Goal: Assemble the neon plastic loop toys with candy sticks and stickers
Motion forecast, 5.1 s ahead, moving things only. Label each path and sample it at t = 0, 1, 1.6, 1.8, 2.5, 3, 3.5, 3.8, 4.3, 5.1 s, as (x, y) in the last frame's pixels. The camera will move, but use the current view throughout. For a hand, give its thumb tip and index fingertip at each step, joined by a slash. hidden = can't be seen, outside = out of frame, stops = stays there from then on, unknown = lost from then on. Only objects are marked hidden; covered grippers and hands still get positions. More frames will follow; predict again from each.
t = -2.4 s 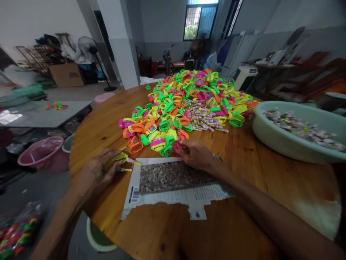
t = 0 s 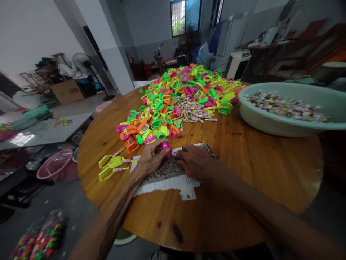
pink plastic loop toy: (167, 149) (161, 156) (164, 154) (171, 157) (119, 168) (120, 160) (122, 159) (123, 159) stops
wrapped candy stick: (177, 151) (172, 153) (172, 156) (164, 159) (132, 168) (131, 162) (132, 161) stops
orange plastic loop toy: (132, 145) (132, 145) (132, 145) (132, 145) (132, 145) (132, 145) (133, 146) (137, 150) (163, 154) (164, 155)
wrapped candy stick: hidden hidden hidden hidden hidden hidden hidden (194, 127) (181, 138) (172, 155)
left hand: (171, 149)/(170, 143) (162, 158)/(165, 153) (162, 157)/(165, 153) (162, 158)/(165, 154) (122, 170)/(122, 159) (124, 155)/(126, 149) (132, 145)/(133, 147) (137, 146)/(139, 146) (161, 152)/(163, 155) (163, 151)/(163, 157)
right hand: (180, 160)/(181, 161) (172, 160)/(173, 162) (175, 162)/(172, 164) (175, 163)/(171, 165) (171, 157)/(175, 161) (183, 137)/(186, 139) (193, 126)/(192, 124) (197, 128)/(196, 129) (182, 139)/(182, 140) (171, 160)/(172, 162)

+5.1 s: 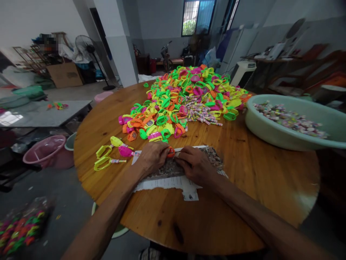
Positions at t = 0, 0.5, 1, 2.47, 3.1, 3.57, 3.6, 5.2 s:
orange plastic loop toy: (171, 152) (170, 153) (170, 152) (103, 151) (108, 149) (111, 147) stops
wrapped candy stick: (177, 154) (179, 155) (177, 154) (116, 156) hidden hidden hidden (122, 154)
orange plastic loop toy: hidden hidden hidden hidden (134, 123) (158, 137) (160, 137) (166, 154)
wrapped candy stick: hidden hidden hidden hidden hidden (201, 128) (202, 130) (184, 156)
left hand: (169, 149)/(168, 155) (169, 149)/(170, 152) (168, 149)/(168, 154) (102, 149)/(108, 149) (137, 133)/(131, 138) (159, 140)/(155, 145) (161, 142)/(158, 147) (169, 154)/(169, 152)
right hand: (177, 159)/(176, 161) (181, 159)/(181, 161) (179, 157)/(179, 160) (165, 163)/(164, 158) (201, 121)/(203, 120) (208, 134)/(206, 133) (210, 137)/(207, 136) (193, 168)/(188, 165)

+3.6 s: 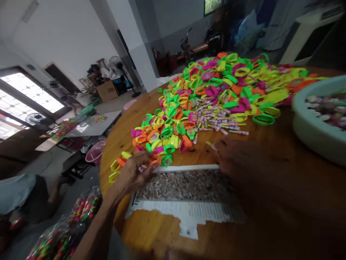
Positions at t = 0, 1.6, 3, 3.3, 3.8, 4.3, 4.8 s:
orange plastic loop toy: (154, 160) (162, 178) (166, 173) (166, 173) (166, 173) (160, 170) (124, 170)
wrapped candy stick: (212, 146) (185, 180) (174, 178) (173, 177) (176, 176) (170, 176) (133, 174)
left hand: (156, 165)/(154, 170) (165, 178)/(167, 175) (166, 179)/(171, 179) (166, 179)/(171, 179) (166, 179)/(171, 178) (161, 179)/(166, 177) (128, 177)/(131, 174)
right hand: (222, 156)/(217, 155) (194, 197)/(189, 191) (179, 185)/(180, 188) (180, 185)/(180, 187) (180, 186)/(180, 187) (176, 182)/(180, 184) (215, 133)/(221, 130)

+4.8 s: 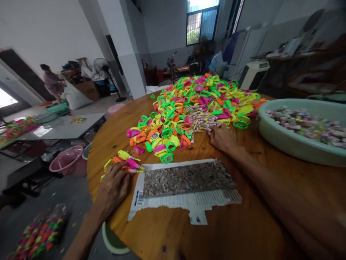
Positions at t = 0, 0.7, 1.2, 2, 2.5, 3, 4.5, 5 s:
green plastic loop toy: (167, 157) (170, 155) (170, 158) (169, 158) (171, 165) (172, 166) (128, 155) (118, 154)
wrapped candy stick: hidden (203, 148) (199, 176) (194, 174) (187, 167) (183, 166) (141, 155) hidden
left hand: (129, 175)/(132, 171) (170, 159)/(167, 160) (163, 158)/(170, 153) (172, 162)/(170, 150) (171, 169)/(178, 160) (172, 169)/(179, 163) (130, 158)/(134, 152) (115, 149)/(114, 144)
right hand: (210, 133)/(213, 131) (205, 151)/(209, 154) (205, 181)/(200, 177) (200, 185)/(196, 183) (190, 170)/(189, 172) (187, 172)/(186, 175) (193, 167)/(194, 162) (204, 136)/(205, 137)

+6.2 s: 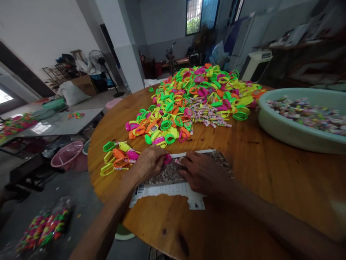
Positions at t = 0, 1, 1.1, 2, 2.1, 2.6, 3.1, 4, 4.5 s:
pink plastic loop toy: (168, 158) (166, 159) (166, 159) (143, 153) (130, 156) (134, 170) stops
wrapped candy stick: (178, 161) (173, 161) (173, 161) (151, 158) (141, 159) hidden hidden hidden (143, 157)
pink plastic loop toy: (159, 141) (159, 141) (159, 141) (159, 141) (159, 141) (159, 141) (157, 141) (172, 156) (173, 154)
left hand: (162, 156)/(170, 156) (164, 157)/(170, 156) (164, 157)/(170, 157) (142, 151)/(147, 152) (129, 149)/(133, 150) (156, 144)/(155, 146) (155, 146)/(156, 144) (173, 161)/(176, 158) (174, 161)/(177, 160)
right hand: (181, 169)/(182, 168) (180, 170)/(177, 171) (180, 171)/(177, 171) (177, 153)/(183, 156) (190, 139)/(194, 142) (195, 127)/(194, 126) (201, 135)/(200, 138) (204, 141)/(199, 139) (197, 139)/(200, 141)

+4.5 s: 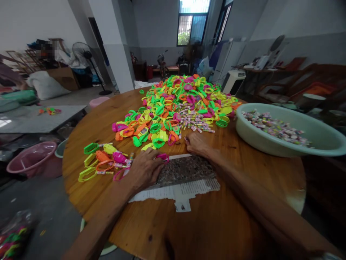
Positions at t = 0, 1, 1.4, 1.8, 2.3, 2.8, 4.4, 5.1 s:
pink plastic loop toy: (162, 157) (162, 158) (163, 158) (163, 158) (163, 158) (163, 159) (163, 158) (108, 148)
wrapped candy stick: (187, 139) (172, 159) (172, 159) (171, 159) (169, 161) (171, 159) hidden (122, 149)
left hand: (164, 165)/(166, 163) (164, 165)/(166, 164) (163, 165)/(166, 163) (163, 165)/(167, 164) (163, 165)/(166, 166) (163, 164)/(166, 161) (158, 167)/(162, 169) (109, 152)/(110, 155)
right hand: (185, 143)/(188, 145) (175, 165)/(175, 169) (173, 165)/(172, 168) (172, 164)/(174, 171) (173, 169)/(172, 171) (172, 166)/(172, 168) (167, 161)/(173, 157) (154, 152)/(150, 150)

